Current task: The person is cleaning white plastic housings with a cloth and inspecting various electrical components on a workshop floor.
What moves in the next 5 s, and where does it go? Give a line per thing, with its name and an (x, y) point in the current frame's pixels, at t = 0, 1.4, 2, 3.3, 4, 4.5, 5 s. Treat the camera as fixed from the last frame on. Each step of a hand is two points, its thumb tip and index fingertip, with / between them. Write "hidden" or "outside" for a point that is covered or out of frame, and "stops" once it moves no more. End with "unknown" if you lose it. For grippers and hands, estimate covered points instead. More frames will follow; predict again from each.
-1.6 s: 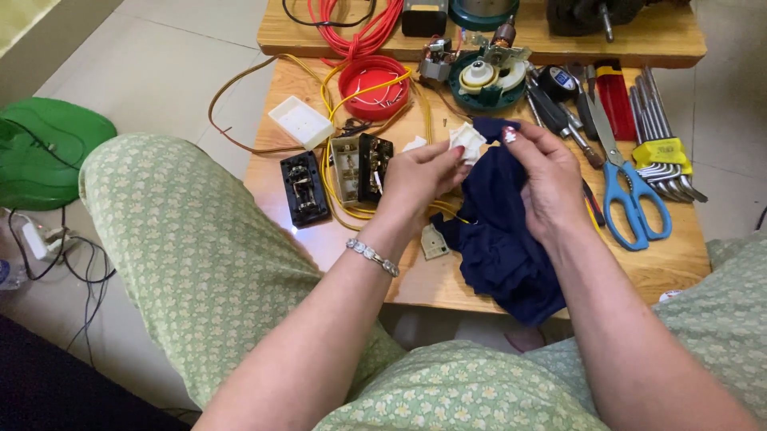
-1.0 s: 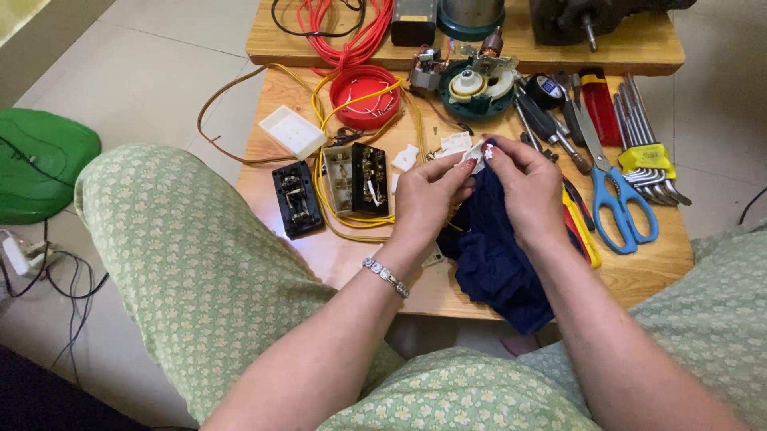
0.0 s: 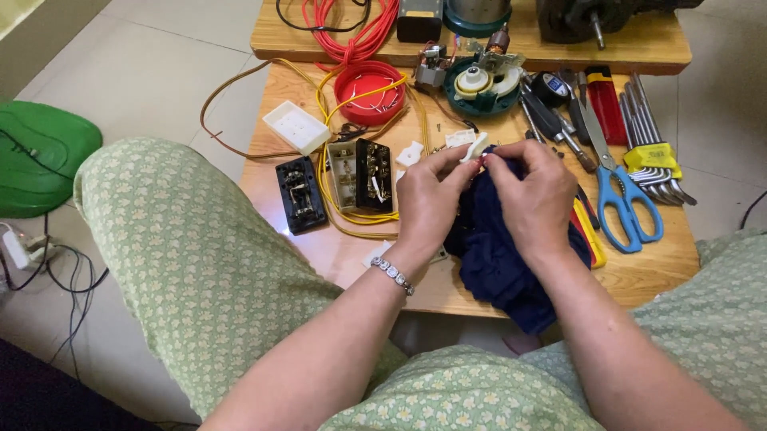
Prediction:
left hand: (475, 168)/(469, 148) (482, 173)/(480, 151) (464, 160)/(451, 140) (467, 168)/(464, 138) (470, 159)/(463, 140) (457, 150)/(458, 133) (458, 144)/(458, 134)
right hand: (487, 161)/(494, 153) (500, 160)/(500, 160) (502, 156)/(507, 142) (484, 156)/(482, 141) (503, 150)/(502, 138) (480, 161)/(478, 149) (477, 160)/(474, 147)

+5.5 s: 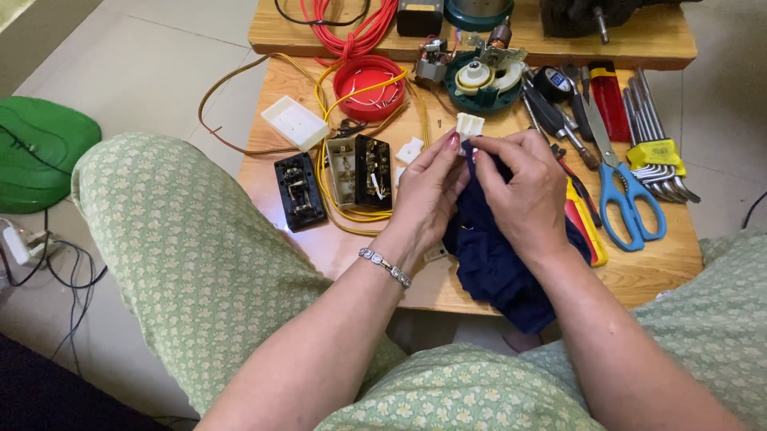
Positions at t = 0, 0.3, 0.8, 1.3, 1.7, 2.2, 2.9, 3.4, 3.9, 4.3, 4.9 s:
small white plastic housing: (469, 128) (475, 131) (468, 128) (471, 129) (476, 133) (480, 134) (474, 136) (477, 135) (478, 139) (461, 154) (484, 155)
left hand: (456, 139)/(458, 130) (469, 143)/(466, 133) (462, 141)/(458, 131) (465, 143)/(460, 133) (470, 148)/(465, 134) (474, 151)/(471, 135) (470, 151)/(467, 137) (472, 152)/(467, 137) (477, 154)/(474, 140) (456, 146)/(461, 139) (491, 165)/(481, 156)
right hand: (478, 156)/(473, 140) (485, 151)/(483, 143) (479, 153)/(475, 143) (483, 156)/(479, 146) (488, 151)/(484, 140) (495, 150)/(495, 140) (486, 158)/(489, 142) (484, 157)/(489, 140) (485, 161)/(492, 145) (480, 151)/(489, 134) (496, 140)/(502, 132)

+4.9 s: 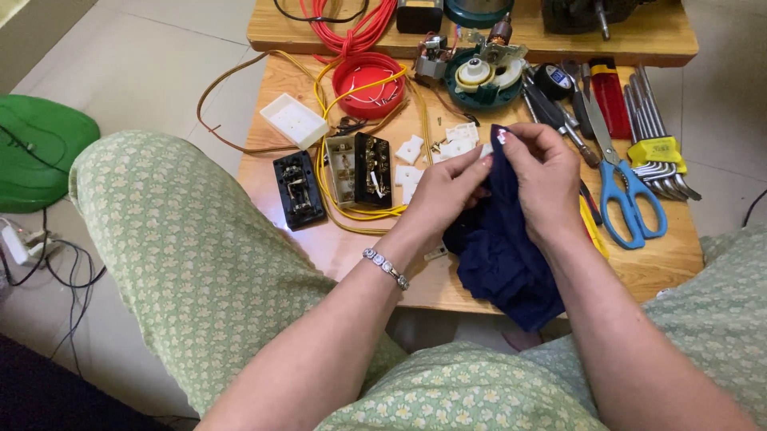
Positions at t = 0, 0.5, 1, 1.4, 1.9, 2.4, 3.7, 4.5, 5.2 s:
small white plastic housing: (485, 152) (481, 148) (495, 161) (487, 169) (485, 156) (479, 162) hidden (474, 160) (475, 172)
left hand: (492, 162)/(482, 153) (480, 150)/(467, 148) (505, 174)/(490, 160) (482, 150)/(491, 155) (476, 145)/(487, 154) (468, 145)/(471, 138) (463, 157)/(449, 131) (476, 153)/(474, 146) (475, 153)/(473, 146)
right hand: (498, 137)/(503, 129) (484, 147)/(491, 119) (504, 131)/(508, 127) (497, 144)/(497, 128) (507, 136)/(504, 127) (485, 150)/(489, 131) (477, 154)/(482, 137) (504, 138)/(503, 136) (488, 148)/(496, 136)

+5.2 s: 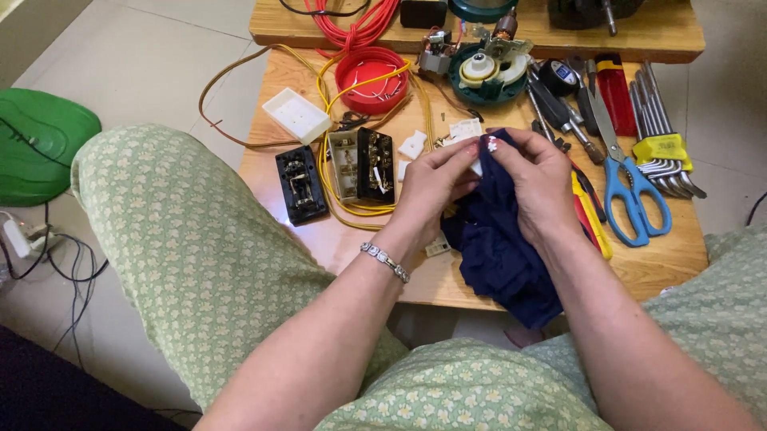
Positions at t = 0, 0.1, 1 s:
small white plastic housing: (476, 166) (479, 168) (468, 145)
left hand: (476, 147)/(474, 140) (485, 153)/(480, 143) (449, 150)/(453, 137)
right hand: (489, 142)/(497, 130) (496, 141)/(503, 134) (527, 137)/(527, 142)

